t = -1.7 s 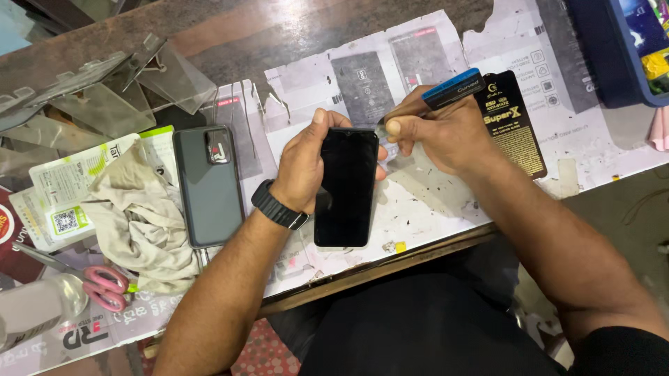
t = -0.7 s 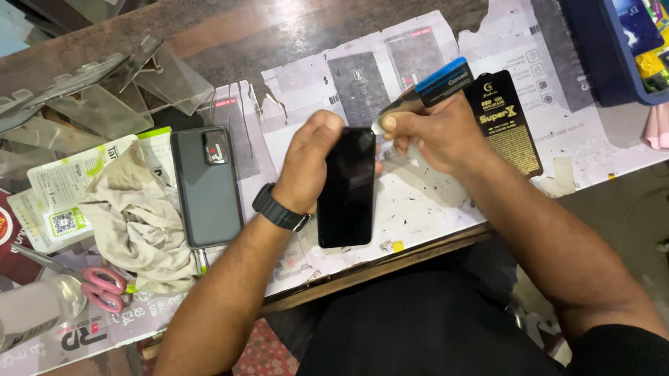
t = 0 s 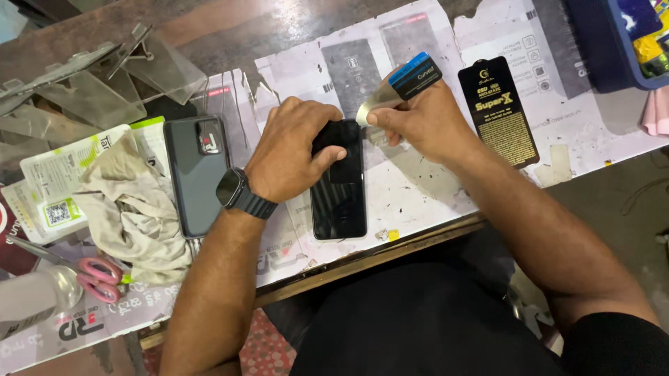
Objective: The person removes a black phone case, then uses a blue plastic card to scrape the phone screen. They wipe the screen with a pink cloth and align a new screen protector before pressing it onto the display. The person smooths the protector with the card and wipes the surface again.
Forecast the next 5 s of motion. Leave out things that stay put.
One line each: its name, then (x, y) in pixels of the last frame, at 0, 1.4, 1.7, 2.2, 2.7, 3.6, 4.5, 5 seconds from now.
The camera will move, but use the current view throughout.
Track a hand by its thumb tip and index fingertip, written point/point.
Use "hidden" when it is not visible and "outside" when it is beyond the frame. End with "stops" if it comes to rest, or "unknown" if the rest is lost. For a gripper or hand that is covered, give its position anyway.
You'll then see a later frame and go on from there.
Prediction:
metal pry tool with blue and black handle: (398, 90) (390, 88) (390, 89) (380, 81) (383, 82) (379, 84) (383, 90) (382, 90)
left hand: (342, 156)/(338, 120) (305, 214)/(312, 140) (307, 215)/(312, 140) (308, 215)/(311, 142) (316, 251)/(305, 140) (326, 253)/(311, 139) (322, 250)/(320, 139) (322, 252)/(322, 139)
right hand: (370, 115)/(374, 105) (385, 95)/(392, 70) (383, 91)/(389, 72) (368, 108)/(369, 102) (364, 110)/(365, 103) (363, 110)/(370, 101) (361, 116)/(369, 106) (359, 115)/(366, 105)

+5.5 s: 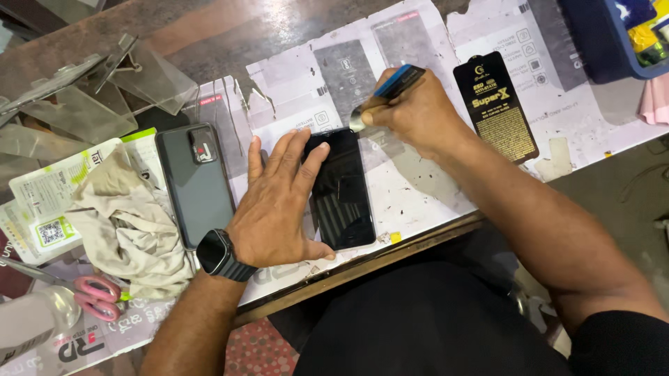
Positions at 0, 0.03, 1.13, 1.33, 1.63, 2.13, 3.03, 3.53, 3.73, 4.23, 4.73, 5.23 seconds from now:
left hand: (329, 258)/(320, 144) (329, 259)/(320, 144) (329, 258)/(320, 147) (329, 259)/(321, 146) (328, 258)/(320, 146) (328, 257)/(321, 146) (329, 258)/(323, 146) (328, 259)/(322, 146) (328, 259)/(322, 145) (327, 258)/(321, 146) (328, 260)/(320, 146) (331, 182)/(324, 118)

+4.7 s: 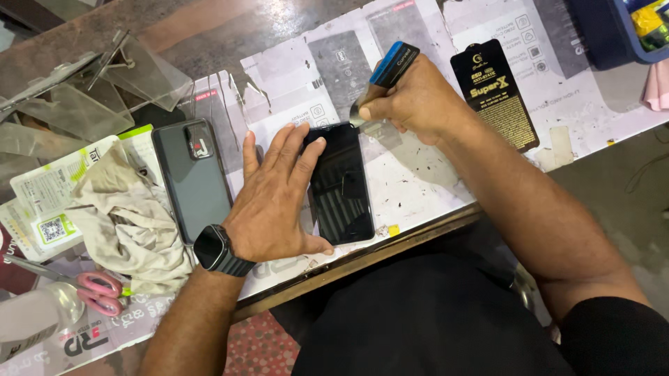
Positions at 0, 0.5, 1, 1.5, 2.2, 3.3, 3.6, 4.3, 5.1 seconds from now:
metal pry tool with blue and black handle: (382, 84) (371, 79) (368, 81) (365, 81) (366, 79) (359, 79) (353, 79) (341, 72) (344, 69)
left hand: (327, 254)/(317, 139) (329, 175)/(320, 111) (332, 149)/(335, 124) (332, 151)/(335, 124) (334, 151)/(340, 122) (346, 136)/(339, 116) (358, 133)/(342, 115) (352, 131)/(343, 120) (350, 131)/(342, 121)
right hand: (359, 113)/(365, 103) (356, 110)/(361, 102) (354, 110)/(359, 101) (352, 111)/(356, 101) (354, 109)/(358, 99) (353, 107)/(353, 99) (349, 109)/(352, 98) (348, 104)/(354, 80) (353, 84)/(377, 23)

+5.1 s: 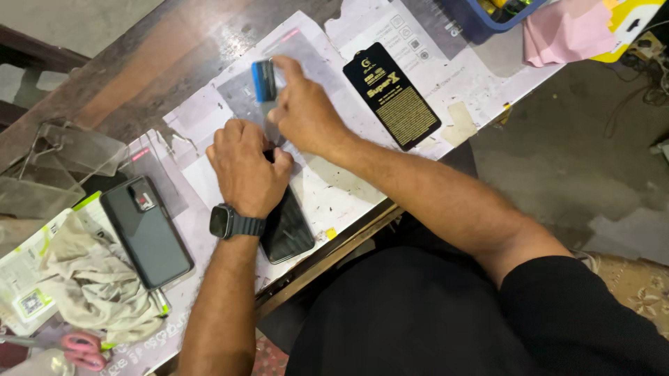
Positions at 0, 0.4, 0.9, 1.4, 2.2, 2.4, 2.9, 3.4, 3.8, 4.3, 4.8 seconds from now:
black smartphone: (279, 208) (277, 208) (275, 213) (273, 209) (276, 197) (279, 196) (284, 193) stops
blue plastic card with galaxy print: hidden hidden hidden hidden (322, 141) (324, 141) (326, 140) (328, 141) (328, 140) (340, 137) (344, 126)
left hand: (279, 154)/(267, 147) (278, 153)/(264, 148) (278, 158)/(265, 152) (277, 155)/(264, 147) (277, 157)/(266, 146) (275, 155)/(265, 147) (271, 153)/(268, 145) (273, 153)/(269, 147) (272, 155)/(271, 148) (297, 164)/(281, 148) (298, 168)/(274, 143)
right hand: (274, 113)/(277, 58) (291, 88)/(295, 43) unknown

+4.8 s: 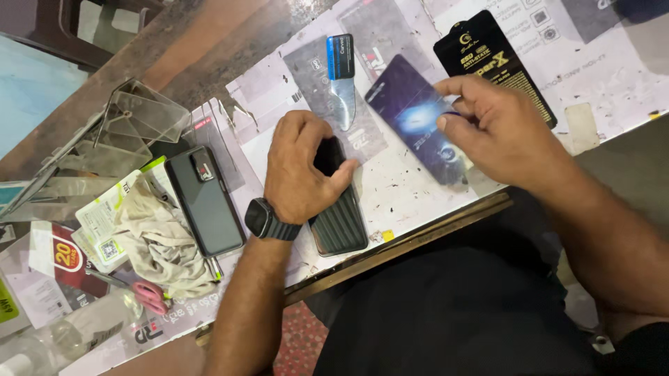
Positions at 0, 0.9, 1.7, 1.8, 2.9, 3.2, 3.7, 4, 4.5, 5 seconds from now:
black smartphone: (333, 197) (319, 208) (332, 239) (332, 241) (329, 210) (326, 210) (325, 204) (325, 200) (327, 188) (321, 185)
left hand: (354, 164)/(329, 133) (314, 230)/(285, 200) (303, 208)/(289, 174) (304, 209)/(292, 180) (331, 188)/(294, 162) (336, 174)/(291, 159) (335, 155)/(293, 141) (333, 148)/(292, 141) (312, 120)/(278, 129) (324, 138)/(273, 143)
right hand: (440, 120)/(435, 90) (323, 222)/(337, 170) (346, 232)/(298, 232) (344, 235)/(297, 229) (328, 222)/(315, 210) (323, 232)/(309, 222) (325, 219)/(313, 201) (324, 216)/(313, 188) (335, 208)/(335, 197) (342, 200)/(331, 191)

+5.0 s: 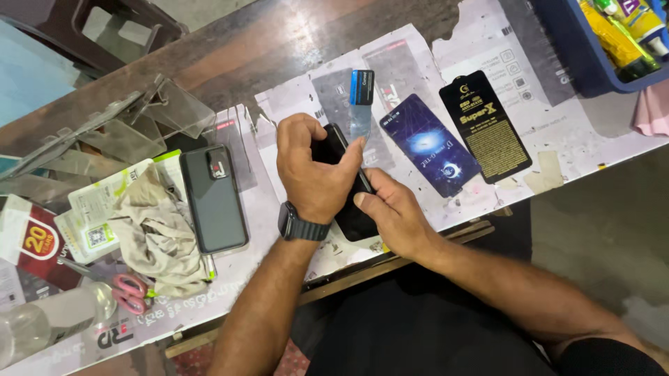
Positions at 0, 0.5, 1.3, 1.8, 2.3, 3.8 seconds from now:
blue plastic card with galaxy print: (430, 145) (430, 145) (430, 145) (430, 145) (430, 145) (401, 127)
left hand: (356, 143)/(321, 138) (361, 148)/(328, 133) (358, 149)/(332, 136) (363, 148)/(333, 135) (359, 140)/(329, 129) (363, 144)/(334, 132)
right hand: (359, 200)/(348, 193) (358, 205)/(346, 189) (352, 205)/(342, 190) (352, 206)/(342, 189) (351, 207)/(343, 169) (393, 111)/(393, 106)

